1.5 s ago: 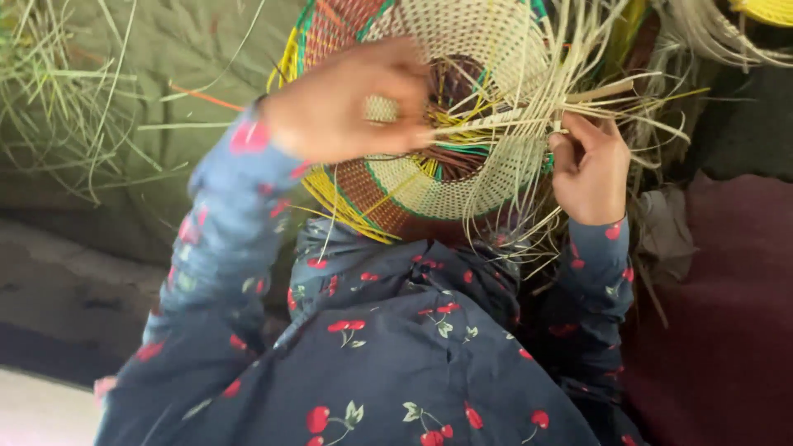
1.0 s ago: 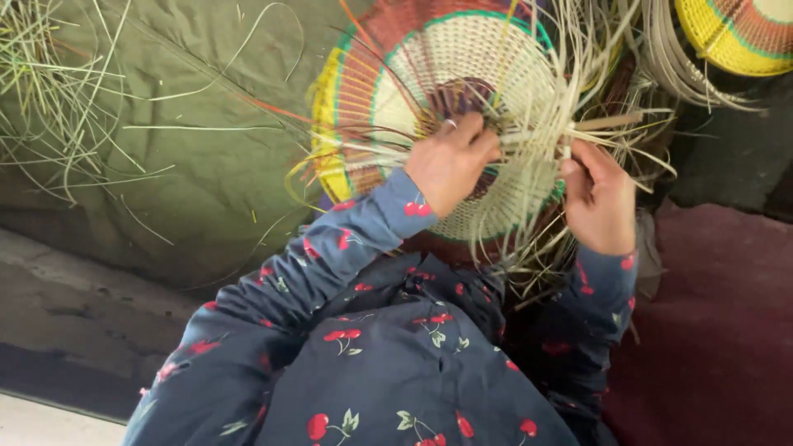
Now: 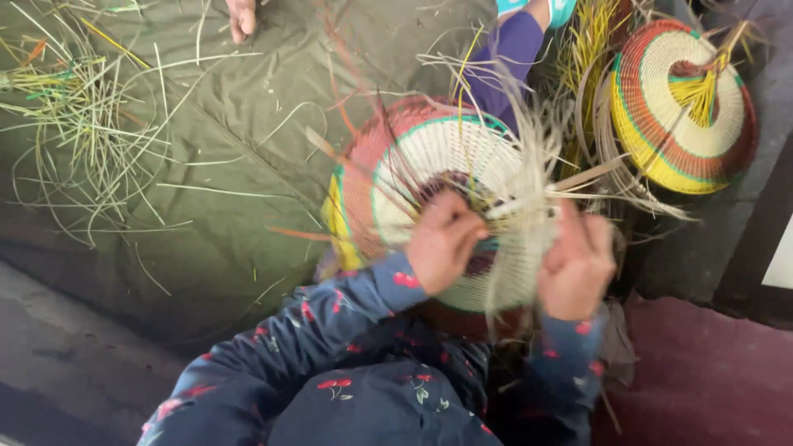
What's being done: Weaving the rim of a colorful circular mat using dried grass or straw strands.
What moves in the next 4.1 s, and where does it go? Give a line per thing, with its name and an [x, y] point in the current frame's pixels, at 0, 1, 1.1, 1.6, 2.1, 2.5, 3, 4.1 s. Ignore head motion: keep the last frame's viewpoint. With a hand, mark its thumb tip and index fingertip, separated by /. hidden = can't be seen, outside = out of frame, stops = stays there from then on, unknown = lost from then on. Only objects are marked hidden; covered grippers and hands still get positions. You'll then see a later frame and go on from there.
colorful round woven mat with loose straw ends: [444, 213] [456, 230] [458, 233] [433, 218] stops
left hand: [487, 227]/[480, 228] [493, 242]/[489, 247] [499, 247]/[492, 248] [472, 236]/[462, 235] [483, 241]/[470, 236] [467, 245]/[463, 240] [470, 237]/[462, 227] [460, 241]/[456, 240]
right hand: [556, 236]/[555, 198] [572, 236]/[566, 217] [573, 244]/[577, 227] [520, 247]/[529, 237] [521, 239]/[523, 224] [524, 240]/[531, 222] [528, 246]/[556, 221] [525, 251]/[548, 222]

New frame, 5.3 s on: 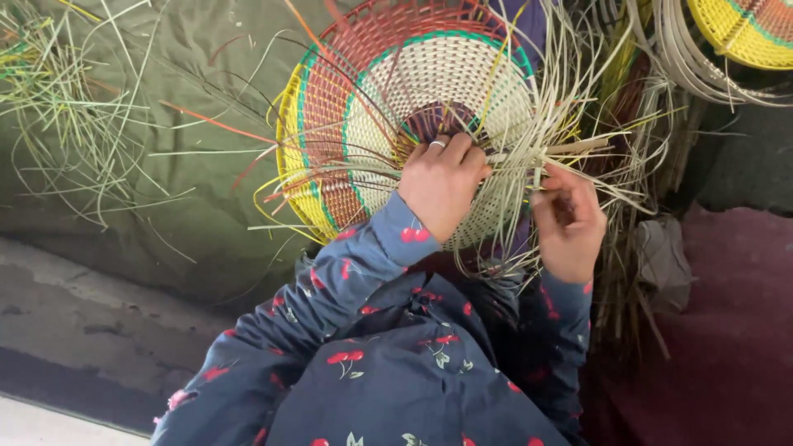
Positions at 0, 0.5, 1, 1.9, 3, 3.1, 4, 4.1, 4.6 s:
colorful round woven mat with loose straw ends: [415, 126] [424, 133] [425, 132] [423, 131] [428, 140] [426, 140] [410, 141] stops
left hand: [491, 168]/[472, 163] [488, 168]/[483, 165] [482, 176]/[483, 172] [482, 168]/[475, 164] [485, 166]/[500, 154] [484, 168]/[498, 161] [471, 170]/[465, 169] [462, 170]/[455, 169] [477, 167]/[471, 170]
right hand: [531, 197]/[546, 169] [484, 187]/[485, 171] [575, 138]/[578, 125] [491, 156]/[500, 149] [481, 190]/[491, 192] [502, 182]/[507, 179] [496, 155]/[499, 151] [495, 153]/[501, 149] [497, 147]/[508, 147]

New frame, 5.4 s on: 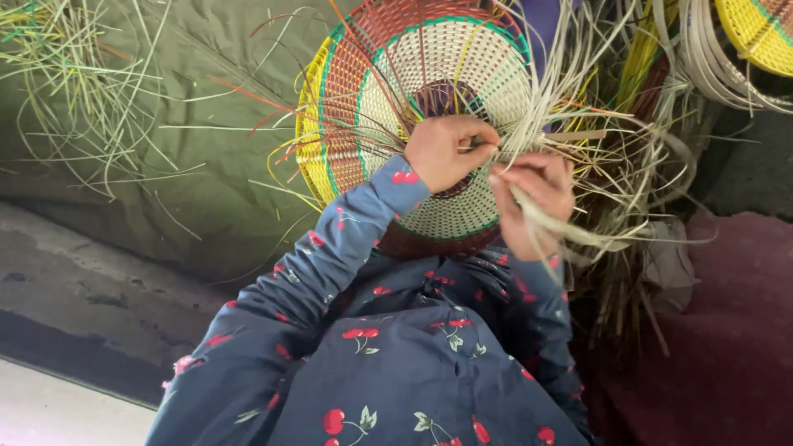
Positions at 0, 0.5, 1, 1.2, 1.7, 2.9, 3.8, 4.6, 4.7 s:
colorful round woven mat with loose straw ends: [424, 121] [424, 123] [412, 125] [406, 126] stops
left hand: [487, 148]/[492, 145] [490, 165]/[489, 156] [490, 158]/[494, 151] [485, 156]/[488, 143] [479, 150]/[488, 146] [481, 154]/[490, 150] [477, 143]/[482, 153] [481, 162]/[490, 153] [481, 159]/[486, 148]
right hand: [494, 169]/[493, 170] [518, 123]/[515, 122] [499, 145]/[520, 132] [500, 158]/[517, 150] [486, 155]/[493, 130] [490, 157]/[498, 149] [484, 150]/[489, 151] [509, 181]/[518, 144] [534, 140]/[546, 130]

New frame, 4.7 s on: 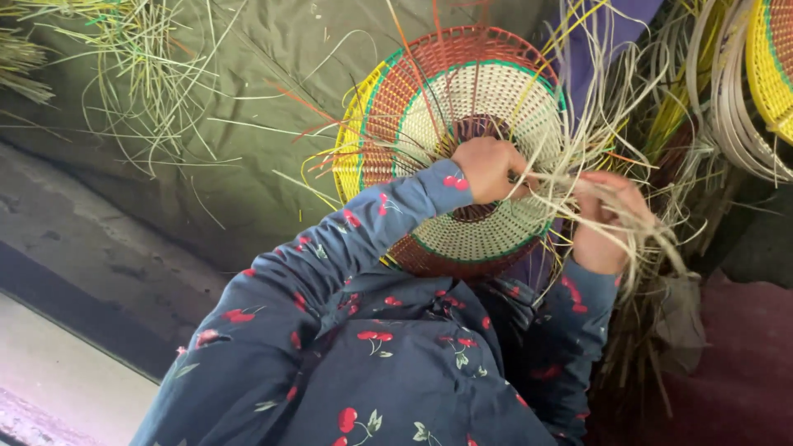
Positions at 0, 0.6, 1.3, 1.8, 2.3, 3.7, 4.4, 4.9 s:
left hand: [521, 192]/[527, 183] [525, 191]/[527, 184] [523, 183]/[527, 181] [523, 181]/[526, 182] [527, 181]/[530, 175] [530, 169]/[518, 175] [532, 191]/[523, 180] [537, 206]/[546, 188]
right hand: [577, 184]/[590, 177] [553, 171]/[558, 167] [551, 205]/[572, 187] [544, 188]/[548, 178] [538, 206]/[553, 184] [566, 297]/[626, 274] [620, 91]/[615, 111] unknown

